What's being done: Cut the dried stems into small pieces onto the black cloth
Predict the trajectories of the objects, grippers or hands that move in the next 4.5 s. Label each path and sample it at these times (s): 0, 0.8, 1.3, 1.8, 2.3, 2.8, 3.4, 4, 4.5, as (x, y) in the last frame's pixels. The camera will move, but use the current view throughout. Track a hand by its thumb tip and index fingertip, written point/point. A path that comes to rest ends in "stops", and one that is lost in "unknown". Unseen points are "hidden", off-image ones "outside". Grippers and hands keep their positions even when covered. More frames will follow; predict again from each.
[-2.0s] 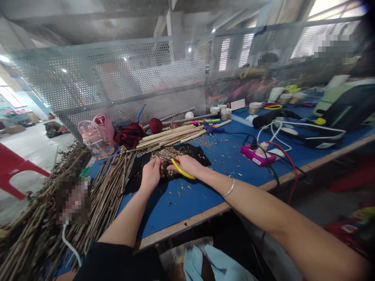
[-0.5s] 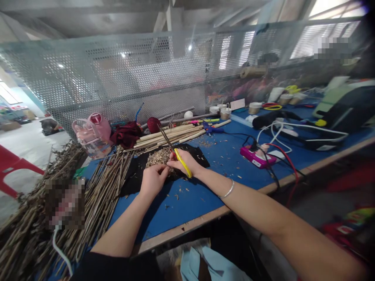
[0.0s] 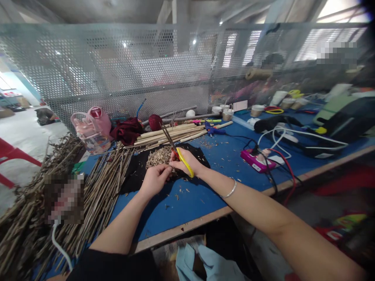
yellow and red handled scissors: (177, 151) (172, 165) (172, 166) (172, 165) (172, 164) (173, 164) (172, 166) stops
short dried stem piece: (170, 166) (157, 161) (157, 161) (159, 160) (162, 161) (160, 161) (157, 160) hidden hidden
left hand: (171, 167)/(172, 174) (160, 160)/(163, 166) (160, 161)/(162, 169) (161, 160)/(164, 166) (163, 162)/(165, 168) (161, 159)/(162, 163) (160, 160)/(160, 167) (161, 162)/(157, 168) (161, 166)/(156, 170)
right hand: (170, 163)/(173, 159) (165, 180)/(171, 165) (165, 179)/(174, 168) (166, 172)/(175, 172) (166, 173)/(176, 170) (169, 178)/(175, 165) (166, 177)/(176, 171) (167, 174)/(177, 175) (165, 178)/(176, 176)

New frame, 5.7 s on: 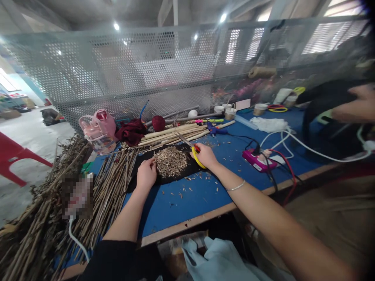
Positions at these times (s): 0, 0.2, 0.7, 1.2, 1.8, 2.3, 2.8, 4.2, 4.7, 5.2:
yellow and red handled scissors: (193, 148) (199, 145) (195, 146) (194, 146) (193, 146) (191, 149) (191, 148) (200, 147) (205, 143) (203, 145)
long dried stem: hidden hidden hidden hidden hidden hidden hidden (173, 159) (179, 147) (174, 150)
left hand: (155, 164)/(156, 160) (152, 165)/(153, 161) (163, 163)/(162, 167) (190, 178)/(190, 180) (185, 166)/(186, 162) (130, 166)/(127, 164) (130, 160)/(128, 157) (156, 156)/(155, 154) (191, 244)/(200, 253) unknown

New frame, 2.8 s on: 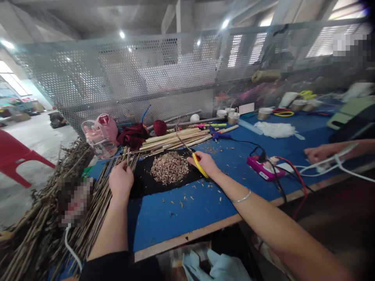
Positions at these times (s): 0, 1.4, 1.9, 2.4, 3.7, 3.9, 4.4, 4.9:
yellow and red handled scissors: (193, 154) (201, 154) (207, 149) (204, 152) (190, 155) (191, 139) (179, 161) (180, 162)
long dried stem: hidden (173, 166) (180, 154) (175, 156) (173, 173) (172, 176) (159, 161) (172, 182)
left hand: (129, 166)/(128, 162) (156, 162)/(155, 159) (191, 260)/(201, 272) unknown
right hand: (187, 159)/(194, 162) (192, 164)/(195, 163) (197, 156)/(199, 155) (195, 159)/(197, 158) (183, 165)/(188, 164) (182, 145)/(186, 149) (170, 171)/(177, 169) (174, 175)/(182, 170)

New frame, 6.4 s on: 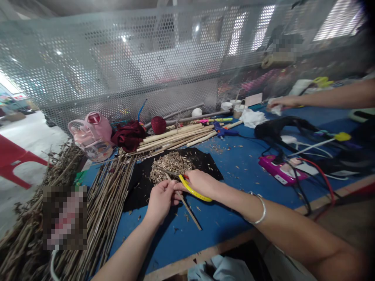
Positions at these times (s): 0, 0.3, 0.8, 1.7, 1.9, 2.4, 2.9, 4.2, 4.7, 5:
long dried stem: (185, 203) (185, 205) (188, 208) (184, 208) (183, 208) (183, 203) (187, 204) (180, 205) stops
left hand: (178, 180)/(178, 188) (178, 180)/(178, 188) (183, 183)/(180, 193) (175, 179)/(173, 189) (176, 179)/(172, 191) (173, 177)/(175, 185) (178, 179)/(179, 186) (169, 176)/(169, 182) (172, 179)/(171, 186) (172, 178)/(169, 187)
right hand: (174, 189)/(186, 185) (176, 187)/(190, 187) (176, 194)/(185, 179) (175, 195)/(183, 176) (175, 196)/(182, 175) (172, 190)/(184, 181) (172, 193)/(184, 178) (174, 191)/(182, 171) (172, 195)/(181, 176) (169, 193)/(182, 183)

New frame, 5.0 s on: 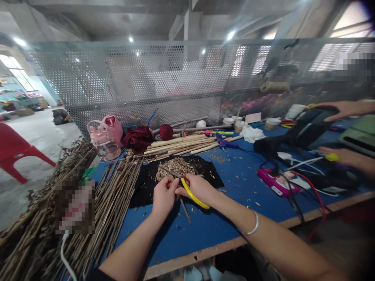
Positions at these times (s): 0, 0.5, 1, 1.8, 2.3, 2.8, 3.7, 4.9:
long dried stem: (183, 205) (184, 204) (186, 208) (189, 207) (188, 205) (189, 206) (191, 207) (187, 204)
right hand: (175, 193)/(187, 186) (178, 189)/(189, 188) (178, 189)/(189, 191) (180, 197)/(187, 183) (177, 194)/(188, 188) (177, 192)/(188, 186) (178, 198)/(188, 184) (178, 196)/(187, 179)

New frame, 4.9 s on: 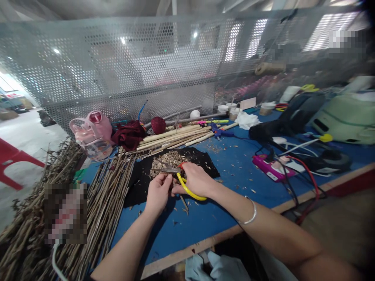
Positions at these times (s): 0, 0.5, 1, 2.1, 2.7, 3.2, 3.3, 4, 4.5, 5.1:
long dried stem: (182, 199) (180, 198) (176, 196) (178, 197) (169, 194) (179, 198) (178, 200) (181, 197) (175, 196) (167, 195)
left hand: (175, 175)/(176, 181) (172, 174)/(174, 180) (172, 174)/(171, 177) (173, 175)/(172, 181) (167, 171)/(168, 171) (170, 173)/(171, 177) (170, 173)/(170, 176) (172, 175)/(172, 178) (173, 174)/(170, 178) (167, 172)/(167, 176)
right hand: (173, 191)/(182, 172) (171, 187)/(183, 178) (173, 185)/(185, 178) (172, 188)/(184, 180) (175, 184)/(185, 173) (172, 191)/(181, 172) (172, 190)/(181, 172) (171, 190)/(183, 177) (173, 184)/(185, 181) (173, 188)/(182, 173)

